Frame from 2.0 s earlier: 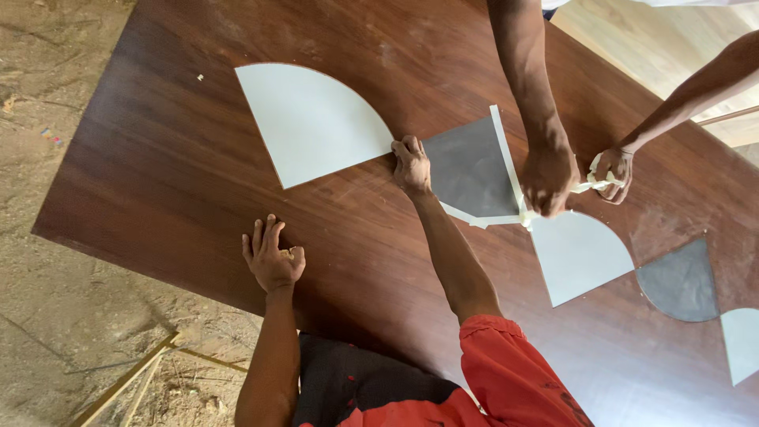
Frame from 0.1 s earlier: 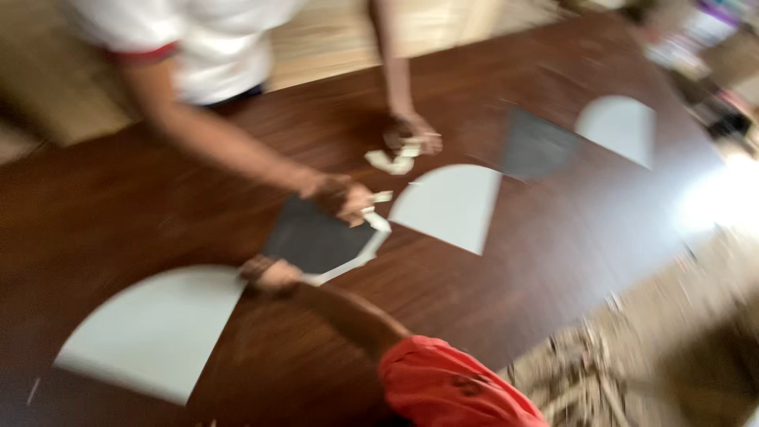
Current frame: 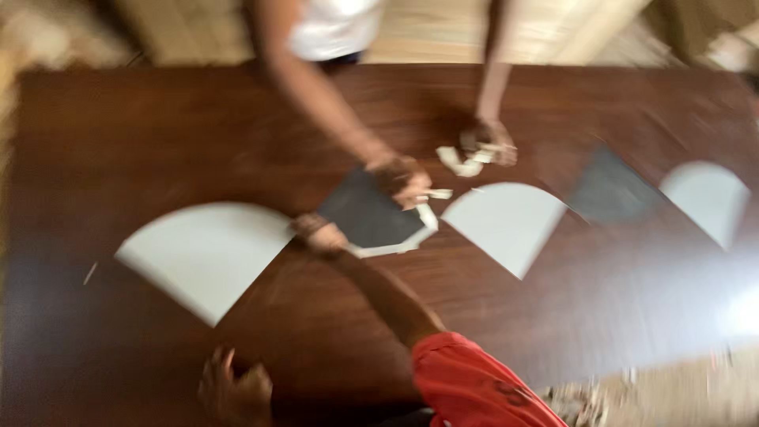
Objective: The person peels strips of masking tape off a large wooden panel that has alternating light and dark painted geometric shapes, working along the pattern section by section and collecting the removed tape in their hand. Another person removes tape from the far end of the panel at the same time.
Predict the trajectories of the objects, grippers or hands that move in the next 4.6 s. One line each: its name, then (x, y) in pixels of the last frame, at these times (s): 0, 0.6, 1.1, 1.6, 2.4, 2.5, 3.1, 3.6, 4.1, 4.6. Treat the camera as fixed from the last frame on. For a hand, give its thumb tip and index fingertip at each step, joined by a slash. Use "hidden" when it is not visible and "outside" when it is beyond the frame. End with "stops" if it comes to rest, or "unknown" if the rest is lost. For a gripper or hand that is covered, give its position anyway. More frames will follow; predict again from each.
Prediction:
left hand: (250, 358)/(229, 346) (255, 350)/(238, 334) stops
right hand: (298, 236)/(292, 224) (304, 216)/(300, 213) (309, 211)/(307, 211) (310, 211)/(305, 208) (314, 209)/(312, 208) (314, 210)/(313, 209) (313, 219)/(314, 209) (311, 215)/(310, 213) (316, 218)/(312, 218) (319, 220)/(312, 207)

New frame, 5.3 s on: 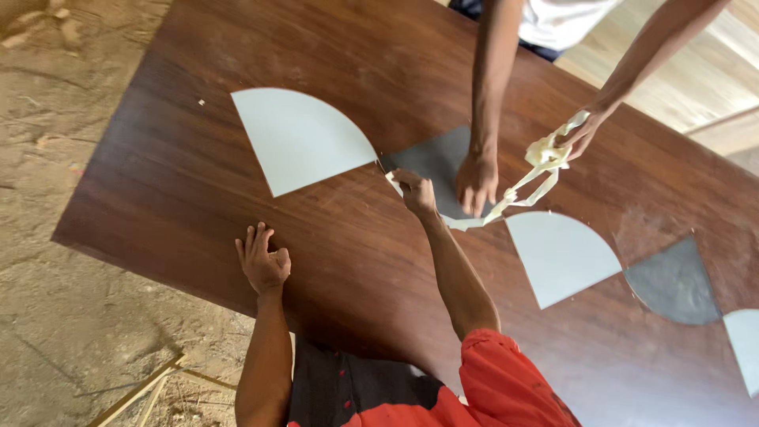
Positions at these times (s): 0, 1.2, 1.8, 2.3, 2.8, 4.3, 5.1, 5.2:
masking tape strip: (448, 221) (406, 207) (412, 213) (414, 215) (416, 218) (437, 244) (471, 243) (473, 247)
crumpled masking tape wad: hidden (392, 218) (398, 236) hidden hidden hidden (302, 267) (303, 268)
left hand: (278, 242)/(271, 228) (395, 211)/(390, 186) (404, 229)/(397, 197) (408, 240)/(404, 205) (407, 240)/(413, 215) (430, 242)/(424, 228) (288, 254)/(264, 246) (289, 254)/(265, 246)
right hand: (400, 179)/(393, 174) (409, 218)/(403, 211) (416, 231)/(411, 224) (422, 241)/(417, 234) (424, 252)/(419, 244) (418, 209)/(422, 215) (445, 228)/(444, 234) (446, 230)/(446, 236)

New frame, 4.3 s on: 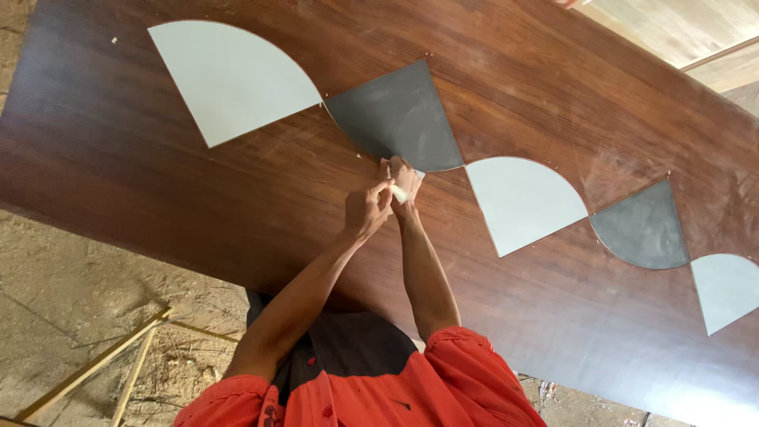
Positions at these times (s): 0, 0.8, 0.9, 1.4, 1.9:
masking tape strip: (401, 192) (440, 190) (442, 194) (455, 201) (467, 220)
left hand: (394, 190)/(388, 176) (246, 207)/(222, 199) stops
right hand: (384, 155)/(389, 162) (413, 175)/(413, 181) (415, 177)/(415, 183) (429, 186)/(429, 184) (450, 201)/(451, 202)

